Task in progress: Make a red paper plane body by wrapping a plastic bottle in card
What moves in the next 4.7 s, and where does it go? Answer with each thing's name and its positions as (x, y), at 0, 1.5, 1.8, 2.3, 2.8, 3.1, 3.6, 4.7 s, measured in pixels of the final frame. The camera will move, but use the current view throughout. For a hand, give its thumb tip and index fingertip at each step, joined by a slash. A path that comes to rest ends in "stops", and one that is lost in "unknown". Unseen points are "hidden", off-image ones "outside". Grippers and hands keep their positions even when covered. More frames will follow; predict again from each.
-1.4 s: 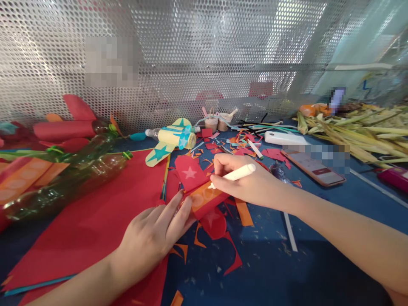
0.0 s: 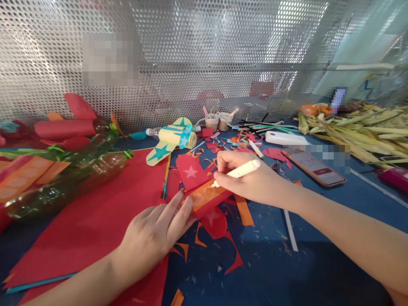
white marker pen: (238, 173) (235, 176) (235, 176) (237, 173) (237, 173) (237, 174) (237, 175) (234, 181)
right hand: (217, 177)/(229, 178) (213, 179)/(224, 180) (214, 179)/(225, 180) (215, 179)/(227, 179) (217, 178)/(229, 180) (217, 180)/(229, 180) (217, 182)/(229, 182) (216, 190)/(225, 187)

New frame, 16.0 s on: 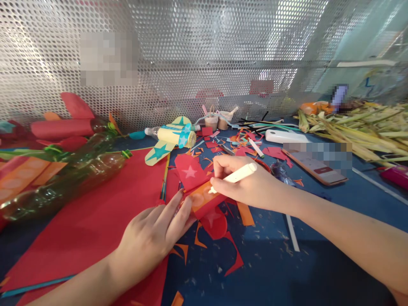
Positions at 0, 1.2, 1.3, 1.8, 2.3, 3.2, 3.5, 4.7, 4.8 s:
white marker pen: (234, 178) (235, 174) (233, 176) (233, 177) (236, 173) (265, 139) (258, 148) (245, 166) (244, 166)
red card-wrapped bottle plane with orange strip: (207, 198) (207, 198) (207, 198) (207, 199) (207, 198) (212, 185) (210, 185) (213, 188) (213, 189)
left hand: (189, 216)/(188, 203) (190, 216)/(187, 202) (190, 216)/(189, 203) (189, 217)/(188, 203) (190, 218)/(187, 203) (186, 209)/(186, 189) (185, 211)/(180, 185) (188, 215)/(190, 196) (188, 216)/(189, 196)
right hand: (213, 181)/(226, 183) (214, 178)/(226, 180) (214, 179)/(226, 180) (212, 180)/(223, 181) (215, 178)/(227, 180) (238, 136)/(245, 146) (235, 144)/(240, 151) (227, 163)/(239, 168) (226, 163)/(238, 168)

